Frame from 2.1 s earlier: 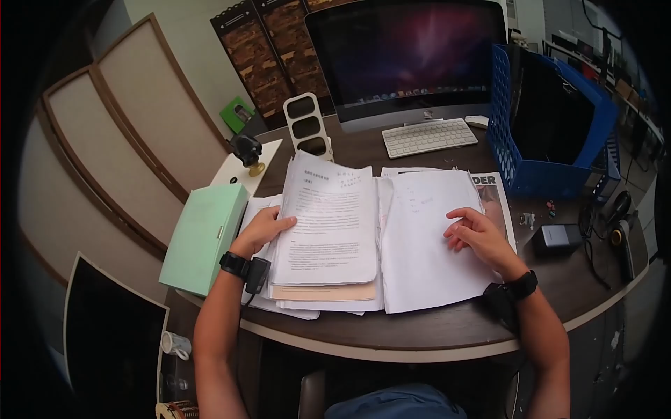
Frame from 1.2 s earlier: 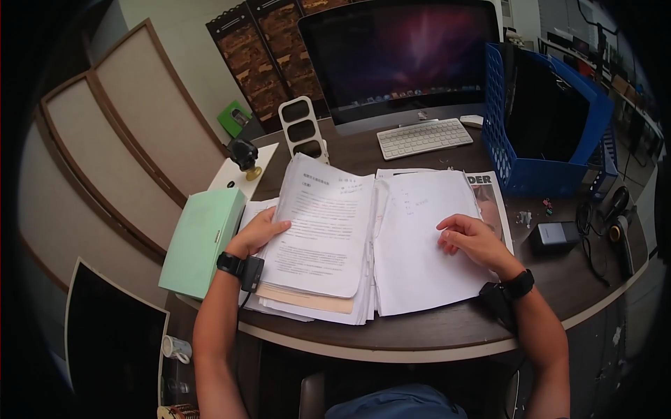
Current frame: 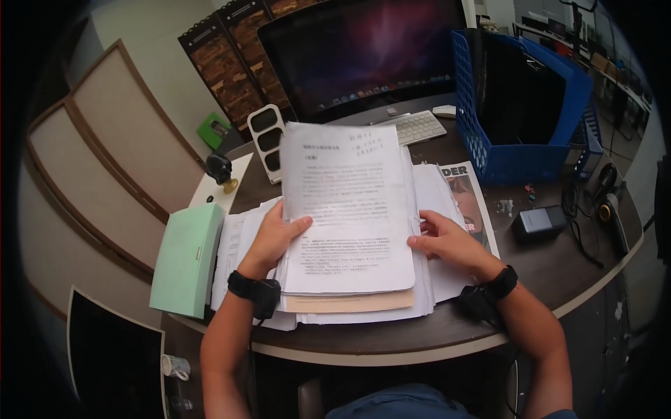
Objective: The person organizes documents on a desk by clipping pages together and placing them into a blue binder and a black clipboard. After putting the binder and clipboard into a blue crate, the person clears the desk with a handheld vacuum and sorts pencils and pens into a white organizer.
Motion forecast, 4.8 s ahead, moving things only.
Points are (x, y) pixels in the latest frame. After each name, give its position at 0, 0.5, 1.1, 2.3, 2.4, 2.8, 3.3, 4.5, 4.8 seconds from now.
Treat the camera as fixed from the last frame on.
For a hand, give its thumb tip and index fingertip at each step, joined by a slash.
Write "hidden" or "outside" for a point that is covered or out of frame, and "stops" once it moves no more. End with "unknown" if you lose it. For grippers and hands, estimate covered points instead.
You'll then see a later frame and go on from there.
stack of printed text pages: (349, 218) (372, 195) (406, 204) (377, 200) (375, 200) (381, 200) (379, 200) (407, 139) (400, 194)
left hand: (312, 219)/(309, 201) (329, 206)/(321, 180) (359, 199)/(359, 181) (311, 207)/(310, 188) (314, 206)/(313, 186) (318, 204)/(315, 187) (316, 204)/(315, 188) (366, 193)/(377, 189) (356, 206)/(357, 196)
right hand: (410, 241)/(409, 223) (434, 212)/(423, 197) (452, 207)/(449, 185) (446, 206)/(441, 189) (439, 208)/(437, 189) (445, 206)/(444, 191) (448, 204)/(447, 181) (463, 196)/(453, 183) (440, 214)/(434, 201)

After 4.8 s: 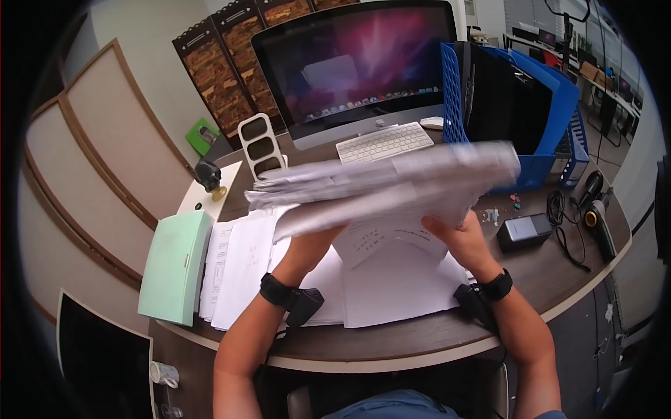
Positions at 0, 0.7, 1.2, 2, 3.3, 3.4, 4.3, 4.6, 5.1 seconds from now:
stack of printed text pages: (388, 204) (381, 198) (350, 158) (377, 199) (372, 229) (370, 232) (369, 270) (365, 273) (363, 276)
teal binder clip: (517, 205) (517, 205) (517, 205) (517, 205) (517, 205) (517, 205) (517, 205) (502, 207) (471, 211)
left hand: (345, 215)/(346, 205) (338, 206)/(344, 201) (322, 186)/(338, 180) (317, 215)/(318, 201) (306, 222)/(313, 215) (307, 226)/(313, 219) (368, 231)/(367, 223) (364, 234)/(364, 227) (363, 236)/(362, 229)
right hand: (427, 223)/(422, 211) (425, 230)/(419, 215) (437, 213)/(425, 190) (444, 206)/(443, 189) (435, 235)/(423, 213) (428, 235)/(420, 215) (451, 218)/(446, 218) (520, 204)/(517, 202) (515, 198)/(517, 196)

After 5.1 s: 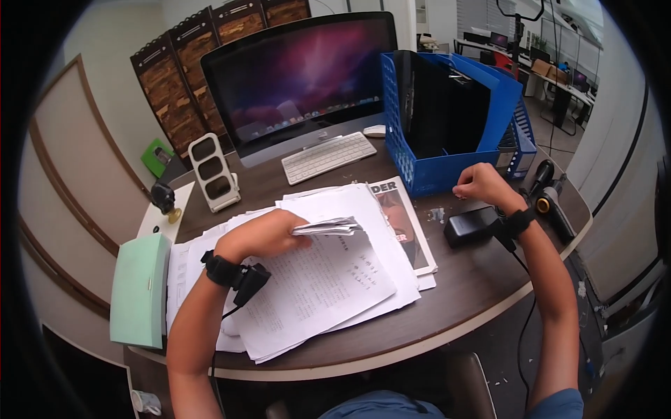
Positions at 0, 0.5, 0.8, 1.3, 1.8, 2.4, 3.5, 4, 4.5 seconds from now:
stack of printed text pages: (312, 283) (304, 280) (307, 281) (310, 281) (309, 242) (515, 107) (531, 99) (519, 128) hidden
teal binder clip: (412, 212) (368, 221) (365, 223) (365, 231) (333, 163) hidden hidden hidden hidden
left hand: (307, 245)/(306, 238) (294, 242)/(295, 237) (296, 241)/(296, 235) (296, 240)/(301, 234) (277, 210)/(280, 205) (287, 211)/(309, 222) (287, 239)/(308, 256) (279, 247)/(300, 259) (281, 257)/(285, 254)
right hand: (458, 195)/(460, 192) (375, 224)/(371, 218) (373, 226)/(369, 217) (374, 230)/(369, 219) (376, 253)/(359, 221) (561, 141)/(549, 127) (541, 116)/(538, 115) (541, 114)/(542, 112) (418, 210)/(415, 191)

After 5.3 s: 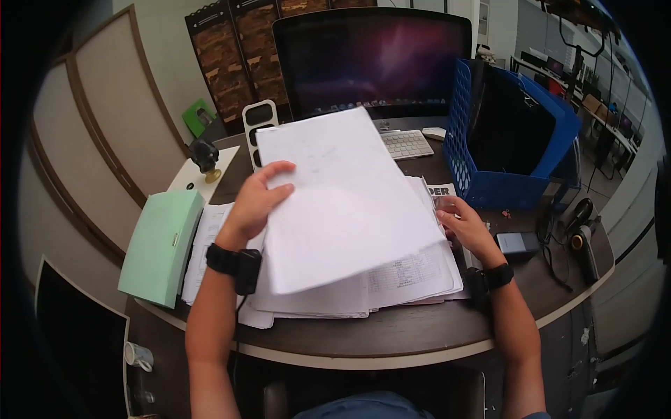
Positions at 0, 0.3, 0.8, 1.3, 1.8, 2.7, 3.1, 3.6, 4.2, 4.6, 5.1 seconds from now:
stack of mostly blank white papers: (338, 202) (300, 206) (318, 245) (305, 231) (314, 206) (392, 248) (436, 160) (394, 179) (375, 208) (375, 216) (376, 216)
papers with yellow highlighted table: (411, 267) (407, 239) (407, 234) (410, 235) (410, 237) (417, 274) stops
left hand: (293, 188)/(297, 171) (269, 205)/(273, 191) (285, 231)/(274, 220) (267, 217)/(271, 217) (274, 201)/(277, 195) (358, 205)/(357, 177) (351, 198)/(351, 179) (304, 168)/(305, 152) (302, 187)/(306, 178) (300, 191)/(300, 176) (313, 192)/(313, 182)
right hand: (440, 211)/(442, 198) (429, 233)/(434, 208) (424, 234)/(419, 228) (425, 234)/(420, 233) (431, 231)/(425, 226) (444, 232)/(437, 209) (464, 198)/(454, 185) (467, 202)/(469, 181) (432, 227)/(431, 207) (442, 233)/(441, 210) (438, 228)/(439, 210)

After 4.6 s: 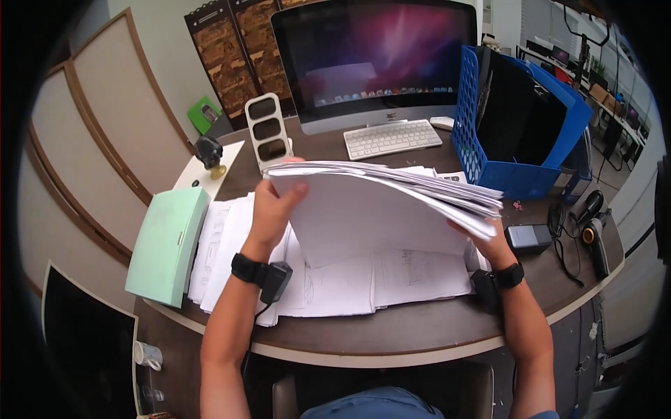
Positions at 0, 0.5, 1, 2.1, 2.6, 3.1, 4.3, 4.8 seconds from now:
stack of mostly blank white papers: (383, 209) (385, 209) (389, 203) (392, 131) (428, 184) (394, 145) (386, 229) (391, 263)
left hand: (304, 185)/(304, 170) (317, 186)/(317, 176) (325, 198)/(330, 193) (348, 159)/(350, 143) (386, 183)/(383, 160) (343, 163)/(350, 150) (314, 213)/(310, 193) (393, 225)/(386, 215)
right hand: (452, 226)/(451, 203) (449, 221)/(449, 203) (448, 214)/(445, 196) (467, 207)/(463, 185) (443, 221)/(442, 205) (456, 205)/(450, 187) (442, 230)/(433, 212) (433, 249)/(424, 242)

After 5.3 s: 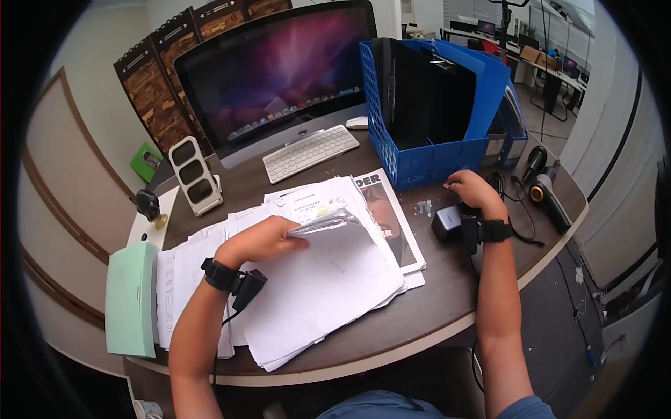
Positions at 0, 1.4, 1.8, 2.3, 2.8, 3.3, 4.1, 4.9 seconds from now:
stack of mostly blank white papers: (320, 285) (317, 287) (313, 285) (311, 284) (302, 279) (351, 228) (532, 144) (537, 80)
pink binder clip: (448, 185) (417, 179) (360, 217) (353, 221) (351, 222) (361, 134) hidden hidden
left hand: (305, 247)/(303, 241) (301, 249)/(301, 242) (295, 247)/(287, 245) (289, 244)/(283, 244) (272, 241)/(272, 238) (281, 203)/(294, 198) (305, 251)/(318, 258) (304, 248)/(317, 256)
right hand: (451, 186)/(448, 181) (421, 181)/(419, 179) (366, 216)/(364, 208) (359, 220)/(360, 212) (358, 227)/(355, 216) (398, 226)/(389, 211) (557, 139)/(552, 140) (563, 75)/(559, 75)

